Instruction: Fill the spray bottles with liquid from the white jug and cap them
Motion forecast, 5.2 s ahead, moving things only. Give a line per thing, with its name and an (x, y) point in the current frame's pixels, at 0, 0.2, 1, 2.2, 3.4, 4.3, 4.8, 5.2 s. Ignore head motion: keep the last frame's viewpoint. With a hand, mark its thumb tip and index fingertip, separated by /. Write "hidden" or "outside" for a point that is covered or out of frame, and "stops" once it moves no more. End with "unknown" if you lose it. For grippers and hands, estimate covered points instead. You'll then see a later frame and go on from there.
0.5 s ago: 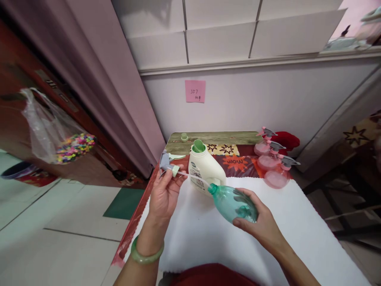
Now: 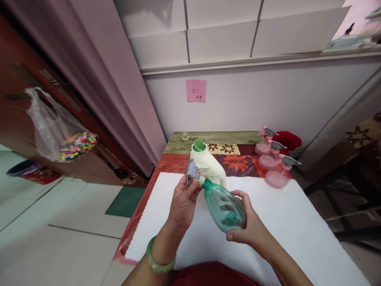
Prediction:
green translucent spray bottle: (225, 207) (226, 206) (221, 218) (192, 218) (179, 151) (181, 154) stops
grey and green spray head: (193, 172) (194, 172) (193, 176) (164, 183) (199, 144) hidden hidden hidden
pink translucent spray bottle: (277, 178) (277, 178) (277, 178) (277, 178) hidden (231, 231) (219, 200) (221, 205)
grey and pink spray head: (289, 162) (289, 162) (289, 162) (289, 162) (289, 162) (221, 169) (204, 162) (209, 163)
left hand: (198, 179)/(198, 172) (198, 178)/(199, 172) (196, 189)/(201, 184) (169, 201)/(176, 186) (184, 152)/(179, 145) (219, 187)/(236, 185) (214, 177)/(212, 169) (214, 178)/(218, 172)
right hand: (224, 234)/(231, 195) (222, 226)/(235, 194) (241, 198)/(204, 219) (195, 243)/(195, 204) unknown

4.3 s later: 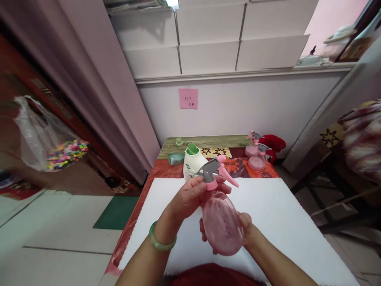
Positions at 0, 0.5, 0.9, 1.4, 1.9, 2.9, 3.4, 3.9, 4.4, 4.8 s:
pink translucent spray bottle: (222, 222) (211, 198) (213, 202) (218, 196) (229, 193) (212, 153) (210, 153) (209, 151) stops
grey and pink spray head: (213, 171) (198, 165) (202, 164) (192, 161) (137, 148) (159, 190) (160, 189) (160, 189) (161, 189) (163, 191)
left hand: (210, 183)/(225, 182) (206, 176)/(204, 169) (206, 176)/(209, 171) (202, 170)/(200, 163) (131, 157)/(141, 153) (162, 195)/(164, 191) (163, 196)/(165, 191) stops
right hand: (242, 223)/(204, 217) (205, 221)/(218, 181) (227, 188)/(199, 207) (214, 219)/(225, 187) (225, 210)/(237, 186) (215, 166)/(225, 143) (214, 164)/(223, 141) (214, 163)/(222, 139) (215, 163)/(222, 138) (216, 162)/(222, 136)

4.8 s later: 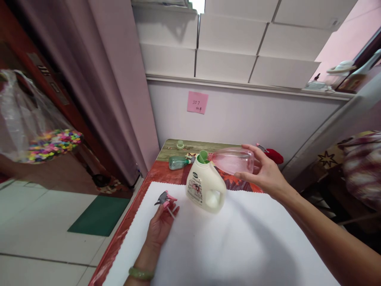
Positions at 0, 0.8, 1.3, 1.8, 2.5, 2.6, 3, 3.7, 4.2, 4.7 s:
pink translucent spray bottle: (233, 161) (234, 158) (234, 157) (234, 155) (232, 153) (232, 153) (230, 151) (218, 141) (211, 139) (218, 141)
right hand: (235, 175)/(240, 147) (236, 172)/(241, 144) (237, 171)/(242, 139) (237, 169)/(241, 138) (237, 165)/(236, 134) (236, 165)/(235, 134) (234, 164)/(231, 133) (220, 154)/(212, 124) (213, 147)/(205, 121) (220, 152)/(215, 123)

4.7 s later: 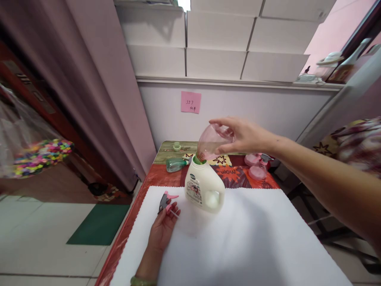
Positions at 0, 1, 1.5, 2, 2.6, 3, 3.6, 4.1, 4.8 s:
pink translucent spray bottle: (213, 141) (239, 209) (236, 211) (235, 217) (238, 218) (232, 221) (220, 228) (213, 230) (184, 226)
grey and pink spray head: (166, 202) (161, 168) (181, 171) (191, 175) (202, 180) (208, 181) (193, 188) (185, 184) (162, 191)
left hand: (166, 209)/(168, 202) (160, 178)/(166, 169) (184, 180)/(189, 174) (197, 183)/(200, 177) (208, 189)/(210, 184) (212, 198)/(218, 192) (200, 202)/(207, 195) (191, 199)/(198, 191) (186, 228)/(170, 209)
right hand: (215, 152)/(209, 123) (249, 223)/(251, 194) (243, 230)/(247, 197) (230, 234)/(250, 209) (229, 231)/(252, 223) (243, 221)/(228, 209) (211, 261)/(235, 208) (236, 237)/(213, 216) (187, 263)/(191, 213)

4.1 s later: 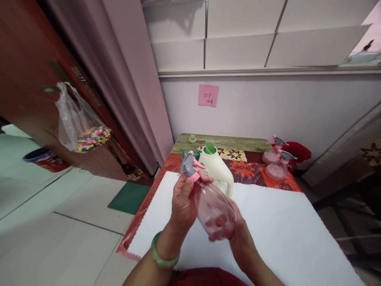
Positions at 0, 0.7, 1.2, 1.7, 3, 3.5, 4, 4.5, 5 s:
pink translucent spray bottle: (214, 211) (189, 203) (175, 176) (182, 161) stops
grey and pink spray head: (190, 165) (172, 171) (188, 171) (196, 160) hidden hidden hidden hidden hidden
pink translucent spray bottle: (276, 171) (276, 171) (276, 171) (276, 171) (280, 169) (243, 215) (236, 217) (231, 199) (227, 198)
grey and pink spray head: (286, 156) (286, 156) (286, 156) (286, 156) (295, 155) (243, 166) (229, 161) (221, 156) (218, 154)
left hand: (194, 178)/(201, 173) (190, 205)/(179, 189) (170, 182)/(178, 168) (180, 167)/(189, 156) (162, 187)/(156, 182) (229, 175)/(241, 177) (228, 176)/(235, 177) (234, 175)/(230, 163) (220, 167)/(228, 162)
right hand: (233, 218)/(216, 200) (189, 232)/(198, 196) unknown

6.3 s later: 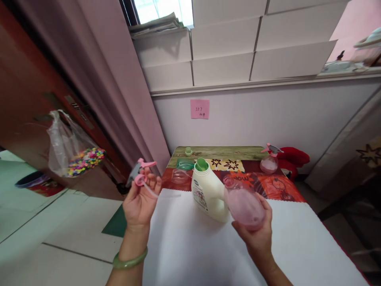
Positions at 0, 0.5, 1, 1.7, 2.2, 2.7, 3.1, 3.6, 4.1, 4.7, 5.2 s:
pink translucent spray bottle: (244, 207) (235, 179) (230, 176) (230, 174) (229, 172) (228, 171) (229, 170) (230, 169) (229, 168) (227, 168) (225, 166)
grey and pink spray head: (139, 172) (168, 202) (172, 200) stops
left hand: (137, 179)/(140, 170) (168, 209)/(168, 202) (171, 207)/(172, 205) stops
right hand: (234, 217)/(257, 195) (228, 193)/(246, 168) (225, 190)/(238, 163) (227, 187)/(237, 159) (227, 186)/(235, 158) (228, 185)/(235, 157) (230, 185)/(236, 155) (232, 184)/(236, 154) (232, 182)/(234, 152) (232, 178)/(232, 150) (232, 177)/(229, 148)

